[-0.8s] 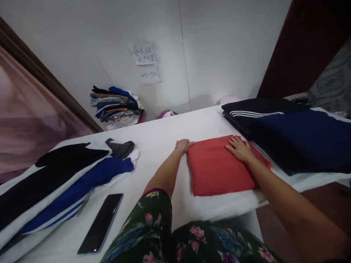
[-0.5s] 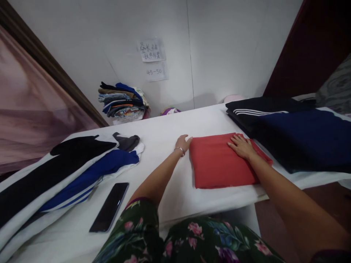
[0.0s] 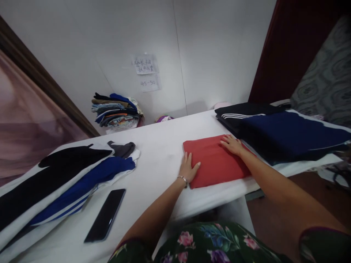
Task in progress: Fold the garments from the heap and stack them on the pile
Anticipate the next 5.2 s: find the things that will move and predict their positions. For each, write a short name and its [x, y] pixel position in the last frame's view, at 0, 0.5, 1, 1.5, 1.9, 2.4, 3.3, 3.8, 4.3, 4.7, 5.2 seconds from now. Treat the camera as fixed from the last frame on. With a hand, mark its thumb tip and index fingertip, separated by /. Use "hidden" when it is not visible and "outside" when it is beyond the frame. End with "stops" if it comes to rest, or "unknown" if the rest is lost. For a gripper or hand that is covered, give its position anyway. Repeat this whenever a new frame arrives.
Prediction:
folded red garment: [216, 160] [217, 161] [189, 157] [187, 161] [189, 160] [188, 162] [188, 162] [183, 162] [182, 163] [185, 162] [189, 163]
left hand: [198, 161]/[190, 153] [198, 151]/[194, 152] [172, 149]/[166, 147] [164, 167]/[157, 167] [164, 172]/[159, 170] [162, 172]/[158, 172] [173, 159]/[165, 154] [172, 158]/[164, 153] [165, 156]/[160, 153] [162, 156]/[160, 158] [166, 159]/[162, 161]
right hand: [222, 141]/[223, 137] [237, 148]/[239, 142] [212, 150]/[213, 141] [191, 153]/[191, 144] [158, 157]/[159, 149] [158, 154]/[160, 148] [188, 144]/[189, 140] [198, 153]/[200, 145] [208, 153]/[211, 145] [213, 154]/[219, 147] [216, 156]/[218, 146]

